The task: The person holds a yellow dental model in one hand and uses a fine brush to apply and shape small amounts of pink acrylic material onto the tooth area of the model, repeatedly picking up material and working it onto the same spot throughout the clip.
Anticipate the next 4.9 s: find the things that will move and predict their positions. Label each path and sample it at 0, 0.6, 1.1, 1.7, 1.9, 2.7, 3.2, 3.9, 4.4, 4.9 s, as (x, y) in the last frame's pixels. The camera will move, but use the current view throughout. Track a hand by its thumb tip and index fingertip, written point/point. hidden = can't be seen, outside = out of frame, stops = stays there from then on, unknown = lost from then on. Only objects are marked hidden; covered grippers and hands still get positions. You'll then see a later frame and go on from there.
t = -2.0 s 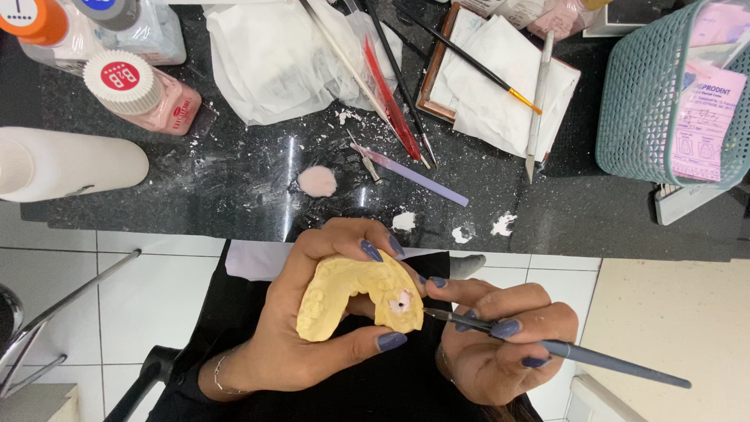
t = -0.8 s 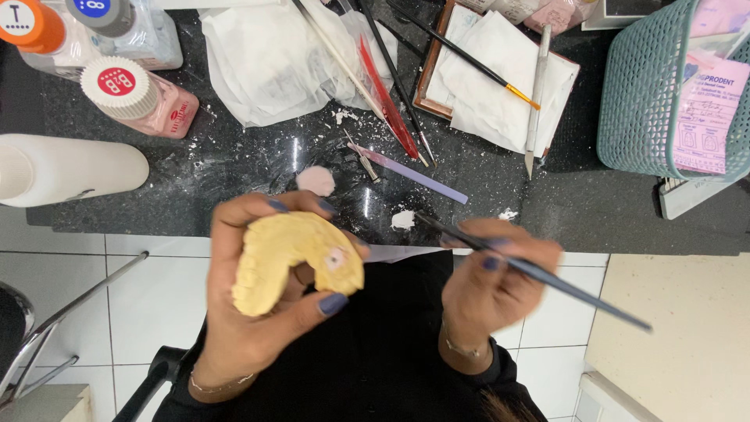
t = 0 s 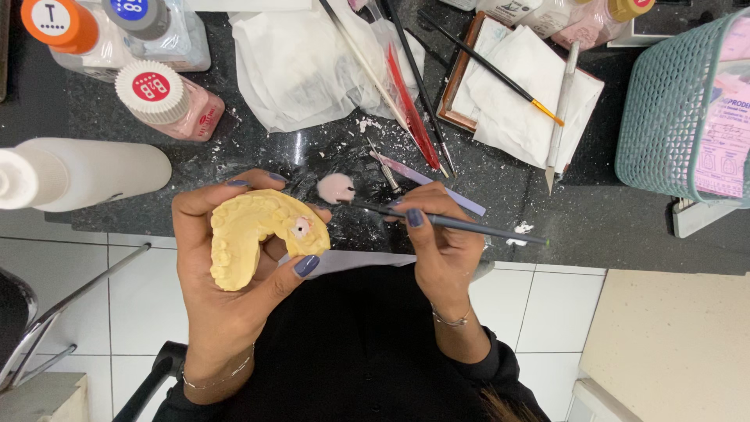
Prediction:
yellow dental model: (268, 227) (333, 270) (341, 276) (347, 281) (347, 281) (314, 235) (318, 238) (272, 220) (302, 238) (347, 265)
fine brush with blue-gray handle: (448, 222) (484, 307) (495, 314) (500, 323) (501, 329) (463, 235) (463, 234) (443, 226) (473, 276) (481, 316)
left hand: (310, 262)/(243, 191) (367, 328)/(328, 235) (373, 335)/(336, 240) (379, 340)/(346, 247) (379, 341)/(347, 248) (323, 294)/(328, 196) (277, 280)/(353, 214) (261, 275)/(294, 184) (311, 297)/(314, 184) (351, 325)/(370, 216)
right hand: (412, 209)/(401, 207) (482, 319)/(468, 298) (492, 325)/(479, 307) (494, 336)/(479, 317) (492, 340)/(477, 322) (430, 218)/(421, 211) (437, 222)/(422, 213) (404, 209)/(394, 206) (481, 284)/(460, 267) (484, 333)/(467, 312)

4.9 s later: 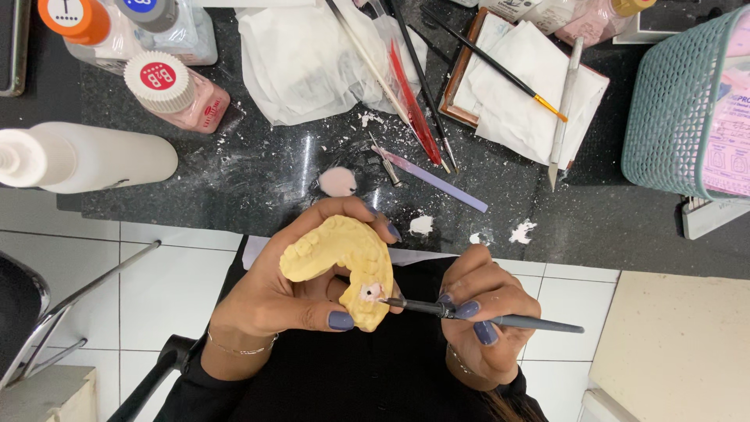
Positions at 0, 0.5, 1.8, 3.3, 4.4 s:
yellow dental model: (347, 258) (347, 261) (351, 263) (353, 263) (366, 275)
fine brush with blue-gray handle: (482, 314) (486, 319) (487, 322) (498, 315) (490, 362)
left hand: (349, 317)/(371, 211) (348, 321)/(368, 214) (353, 322)/(374, 219) (361, 319)/(371, 219) (390, 323)/(344, 270)
right hand: (485, 332)/(468, 310) (489, 336)/(472, 315) (488, 340)/(471, 318) (510, 330)/(486, 312) (465, 349)/(474, 320)

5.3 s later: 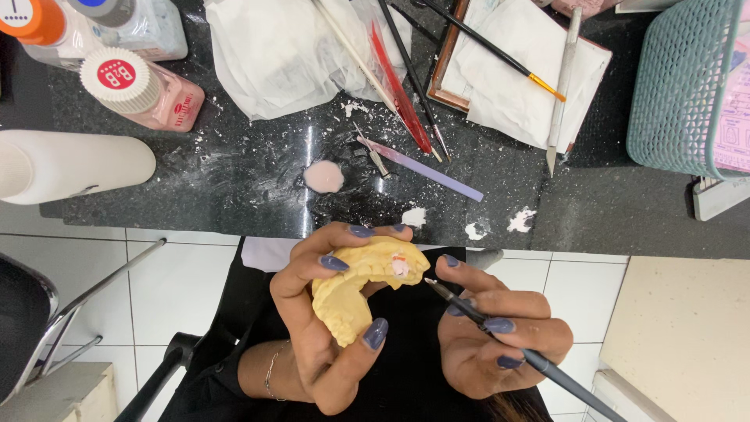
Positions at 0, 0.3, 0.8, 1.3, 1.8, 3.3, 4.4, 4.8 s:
yellow dental model: (359, 274) (361, 277) (362, 281) (361, 284) (365, 289) (371, 274) (392, 273) (392, 278)
fine brush with blue-gray handle: (524, 353) (501, 365) (510, 362) (534, 354) (535, 362) (524, 363) (540, 364) (550, 366)
left hand: (373, 324)/(333, 268) (376, 324)/(336, 269) (378, 326)/(338, 274) (364, 326)/(337, 266) (356, 331)/(341, 272) (353, 324)/(352, 247) (350, 272)/(401, 244) (350, 277)/(401, 246)
right hand: (514, 351)/(507, 318) (495, 367)/(489, 332) (502, 360)/(498, 324) (529, 353)/(512, 325) (521, 357)/(503, 329) (511, 357)/(502, 329) (523, 360)/(484, 331) (529, 365)/(489, 337)

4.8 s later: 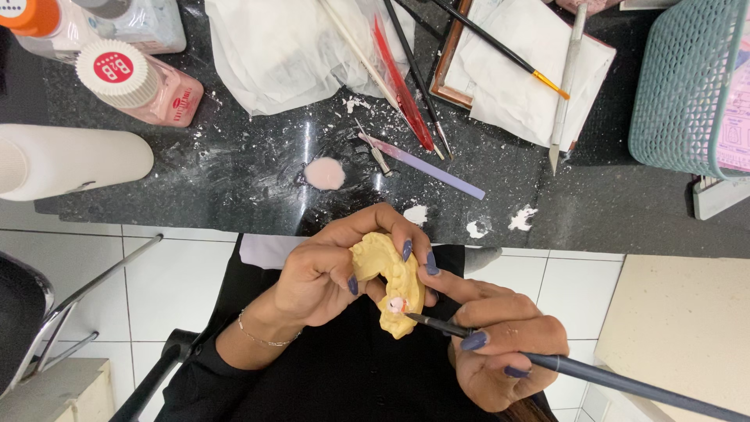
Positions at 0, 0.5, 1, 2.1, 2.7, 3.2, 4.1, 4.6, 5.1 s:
yellow dental model: (393, 275) (394, 278) (394, 279) (395, 283) (395, 284) (395, 283) (397, 297) (397, 298) (387, 291)
fine brush with blue-gray handle: (550, 365) (541, 371) (546, 370) (552, 365) (551, 367) (550, 366) (545, 369) (542, 378) (567, 354)
left hand: (350, 274)/(402, 244) (351, 278)/(403, 247) (351, 280)/(405, 249) (351, 281)/(405, 253) (348, 283)/(405, 254) (352, 280)/(404, 252) (354, 287)/(410, 268) (352, 290)/(418, 267) (341, 291)/(402, 274)
right hand: (529, 363)/(489, 335) (519, 370)/(478, 335) (526, 369)/(484, 337) (533, 367)/(489, 339) (528, 362)/(486, 334) (523, 360)/(484, 331) (502, 362)/(469, 339) (507, 373)/(470, 345) (526, 353)/(487, 334)

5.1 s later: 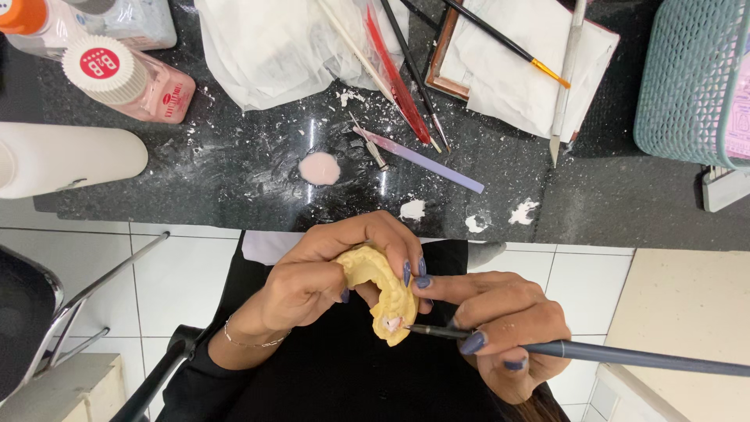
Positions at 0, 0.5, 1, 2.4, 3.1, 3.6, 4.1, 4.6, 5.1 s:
yellow dental model: (386, 287) (386, 287) (386, 289) (386, 288) (255, 191) (254, 186) (344, 274) (360, 281) (361, 285)
fine brush with blue-gray handle: (568, 351) (569, 353) (569, 354) (567, 351) (460, 226) (434, 227) (492, 326) (494, 361) (504, 364)
left hand: (339, 288)/(401, 270) (343, 284)/(403, 267) (338, 288)/(401, 270) (342, 286)/(405, 267) (181, 188)/(225, 154) (205, 170)/(242, 143) (321, 202)/(376, 204) (343, 206)/(397, 214) (345, 209)/(399, 217)
right hand: (527, 349)/(488, 330) (524, 354)/(480, 334) (519, 357)/(477, 335) (514, 354)/(475, 333) (386, 201)/(389, 192) (376, 205)/(380, 193) (454, 331)/(461, 320) (449, 357)/(454, 346) (452, 360)/(458, 347)

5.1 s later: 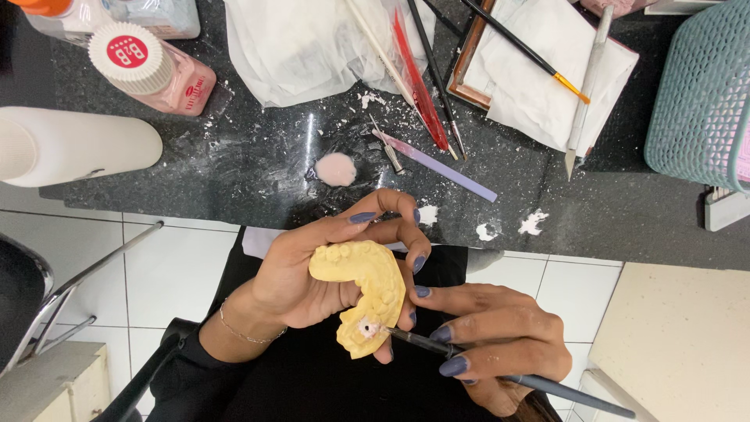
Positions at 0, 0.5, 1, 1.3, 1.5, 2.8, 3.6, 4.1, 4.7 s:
fine brush with blue-gray handle: (509, 372) (504, 368) (514, 366) (514, 366) (514, 366) (519, 364) (529, 359) (519, 367) (527, 370)
right hand: (457, 366)/(463, 354) (458, 361)/(462, 348) (463, 360)/(465, 347) (464, 359)/(463, 347) (465, 359)/(462, 345) (466, 352)/(463, 342) (468, 351)/(466, 338) (467, 361)/(463, 344) (466, 361)/(462, 344)

